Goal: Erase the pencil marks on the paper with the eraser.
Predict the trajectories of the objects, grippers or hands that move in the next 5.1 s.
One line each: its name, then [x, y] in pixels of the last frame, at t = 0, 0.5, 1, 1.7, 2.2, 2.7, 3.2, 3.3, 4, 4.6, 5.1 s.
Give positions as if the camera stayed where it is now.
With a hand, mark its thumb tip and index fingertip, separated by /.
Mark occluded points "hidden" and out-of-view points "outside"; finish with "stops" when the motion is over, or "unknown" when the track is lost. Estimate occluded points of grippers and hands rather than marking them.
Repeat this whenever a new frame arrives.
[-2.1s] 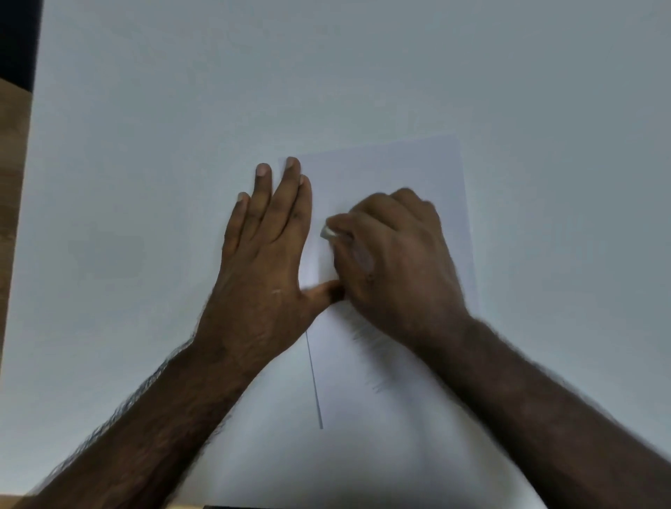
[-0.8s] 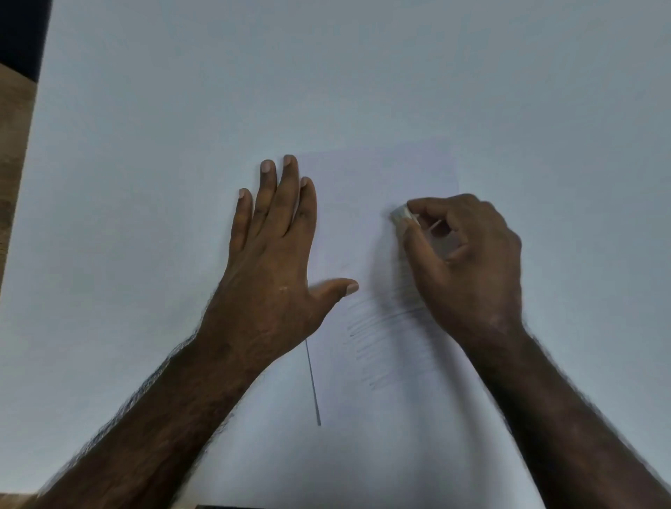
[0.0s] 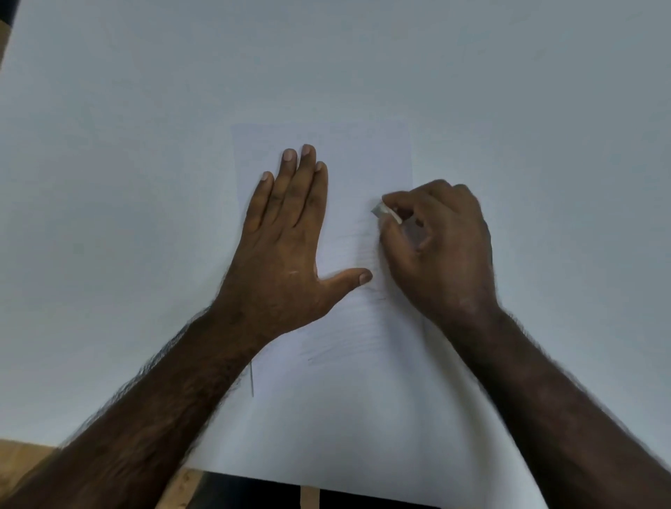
small white eraser: [385, 211] [349, 219] [373, 183] [356, 197] [376, 143] [358, 171] [333, 219] [341, 188] [333, 188] [342, 132] [375, 178]
sheet of paper with pencil marks: [331, 257] [328, 253] [328, 252] [329, 251] [326, 248] [328, 248] [331, 252] [329, 250] [328, 247] [326, 247] [335, 240]
left hand: [369, 264]/[313, 163] [364, 256]/[312, 162] [367, 259]/[313, 161] [366, 255]/[314, 165] [368, 261]/[314, 163] [368, 256]/[312, 161] [349, 240]/[302, 163] [365, 253]/[306, 160] [373, 252]/[291, 155] [374, 260]/[291, 151] [341, 258]/[283, 172]
right hand: [393, 216]/[390, 205] [356, 221]/[350, 213] [375, 185]/[371, 182] [358, 198]/[356, 194] [380, 142]/[378, 143] [360, 173]/[359, 173] [333, 214]/[333, 212] [343, 188]/[341, 185] [338, 187]/[335, 183] [344, 127]/[340, 130] [383, 178]/[381, 175]

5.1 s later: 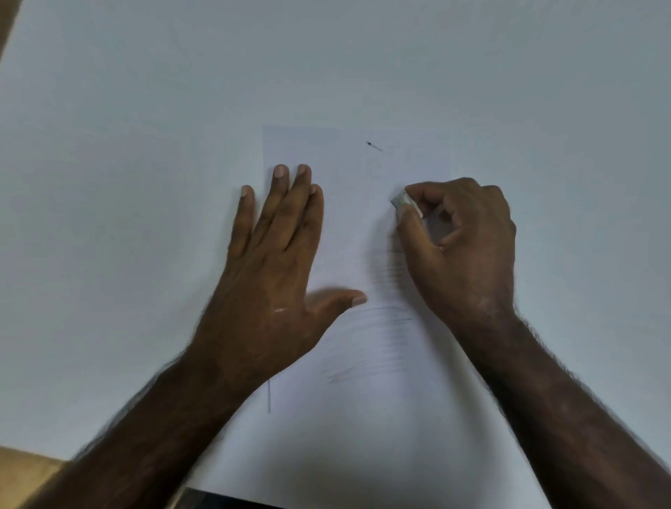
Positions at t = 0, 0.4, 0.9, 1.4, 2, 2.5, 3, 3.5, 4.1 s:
small white eraser: [405, 203] [348, 248] [316, 282] [313, 266] [340, 209] [323, 217] [358, 222] [348, 268] [353, 253]
left hand: [363, 287]/[309, 188] [326, 320]/[288, 203] [322, 313]/[289, 200] [322, 313]/[287, 200] [328, 318]/[282, 195] [327, 319]/[282, 197] [328, 322]/[284, 195] [346, 316]/[310, 200] [348, 317]/[311, 198]
right hand: [414, 204]/[411, 200] [353, 252]/[351, 243] [322, 282]/[321, 271] [322, 270]/[320, 261] [349, 209]/[348, 203] [327, 221]/[325, 213] [364, 224]/[363, 218] [354, 275]/[353, 264] [364, 261]/[358, 256]

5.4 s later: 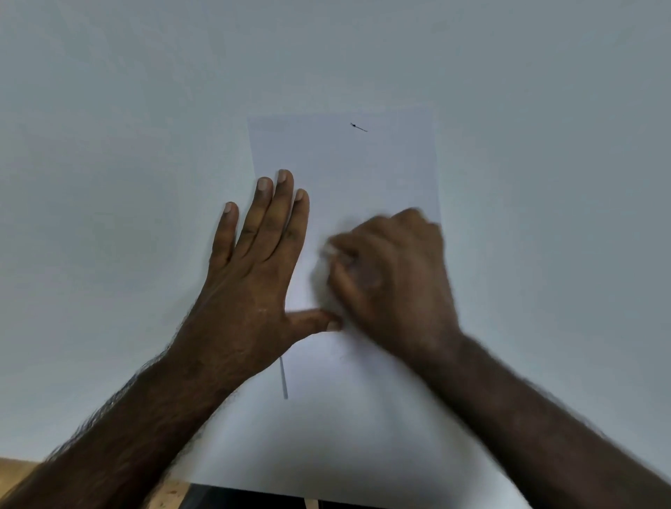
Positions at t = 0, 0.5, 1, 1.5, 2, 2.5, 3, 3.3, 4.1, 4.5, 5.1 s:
small white eraser: [333, 252] [401, 197] [406, 206] [399, 216] [355, 268] [354, 264] [368, 231] [395, 196] [394, 238] [400, 228] [374, 251]
sheet of paper with pencil marks: [360, 251] [357, 253] [355, 252] [356, 252] [355, 254] [355, 254] [355, 253] [355, 254] [345, 251] stops
left hand: [343, 308]/[298, 194] [365, 292]/[326, 184] [366, 285]/[337, 179] [366, 284]/[339, 179] [363, 287]/[337, 182] [361, 288]/[336, 183] [366, 292]/[338, 181] [367, 295]/[338, 181] [375, 301]/[333, 196] stops
right hand: [337, 257]/[331, 250] [409, 198]/[406, 192] [413, 209]/[407, 205] [403, 220]/[397, 216] [364, 269]/[361, 260] [360, 269]/[355, 260] [373, 234]/[368, 228] [405, 195]/[402, 189] [399, 240]/[394, 236] [408, 231]/[405, 225] [379, 253]/[375, 244]

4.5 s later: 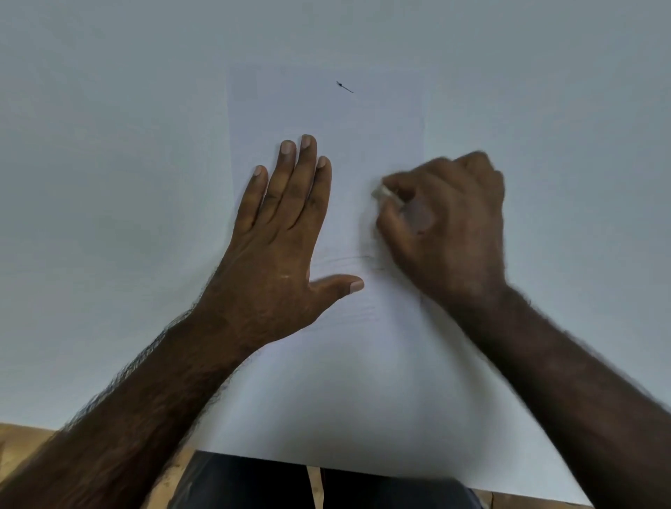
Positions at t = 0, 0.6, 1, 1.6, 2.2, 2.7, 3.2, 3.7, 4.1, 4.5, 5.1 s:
small white eraser: [387, 194] [359, 217] [394, 171] [373, 188] [283, 274] [279, 273] [323, 228] [332, 192] [333, 182] [339, 183] [357, 228]
left hand: [361, 269]/[316, 160] [359, 265]/[318, 160] [364, 272]/[318, 159] [298, 318]/[263, 187] [298, 301]/[262, 177] [296, 297]/[263, 180] [304, 315]/[265, 182] [304, 318]/[263, 181] [304, 318]/[263, 181] [301, 323]/[277, 192] [296, 321]/[272, 184]
right hand: [395, 197]/[392, 192] [364, 219]/[360, 211] [401, 173]/[394, 168] [380, 190]/[383, 180] [286, 277]/[283, 270] [284, 274]/[282, 266] [326, 232]/[323, 224] [341, 191]/[340, 189] [340, 181]/[339, 178] [347, 186]/[353, 176] [365, 232]/[359, 229]

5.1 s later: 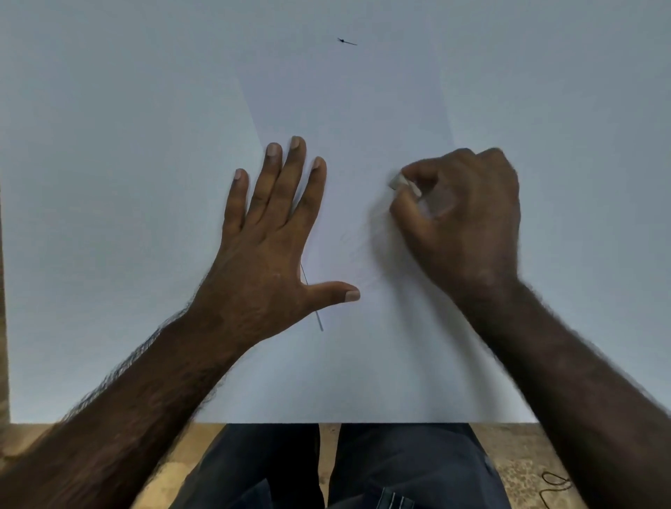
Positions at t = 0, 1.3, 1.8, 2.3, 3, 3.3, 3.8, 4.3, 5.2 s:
small white eraser: [404, 185] [363, 216] [341, 239] [404, 177] [414, 154] [373, 198] [382, 166] [401, 136] [390, 213]
sheet of paper with pencil marks: [365, 174] [366, 175] [368, 175] [364, 177] [347, 189] [345, 189] [347, 188] [344, 191] [342, 174]
left hand: [364, 285]/[315, 159] [361, 282]/[315, 160] [360, 274]/[317, 161] [360, 285]/[313, 161] [388, 248]/[342, 137] [383, 245]/[336, 140] [387, 247]/[337, 139] [364, 277]/[316, 162] [359, 277]/[311, 158]
right hand: [413, 186]/[405, 185] [366, 219]/[365, 211] [345, 238]/[344, 229] [418, 176]/[415, 173] [424, 155]/[420, 153] [382, 198]/[381, 193] [392, 165]/[389, 164] [410, 136]/[411, 130] [395, 223]/[408, 203]

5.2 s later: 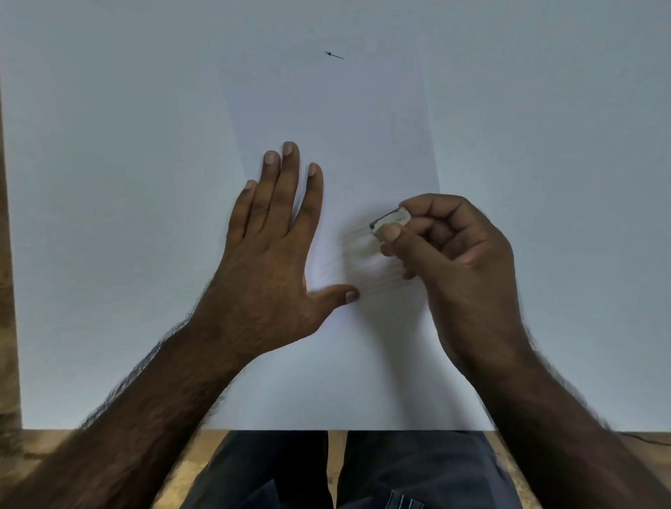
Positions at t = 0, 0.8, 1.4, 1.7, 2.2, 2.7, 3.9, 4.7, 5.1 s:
small white eraser: [389, 220] [348, 245] [386, 210] [401, 192] [377, 210] [328, 265] [320, 272] [333, 237] [340, 213]
right hand: [394, 230]/[407, 210] [353, 247]/[356, 239] [392, 211]/[392, 213] [407, 189]/[406, 196] [388, 216]/[392, 218] [345, 274]/[342, 269] [347, 285]/[339, 280] [356, 249]/[354, 250] [358, 224]/[359, 230]

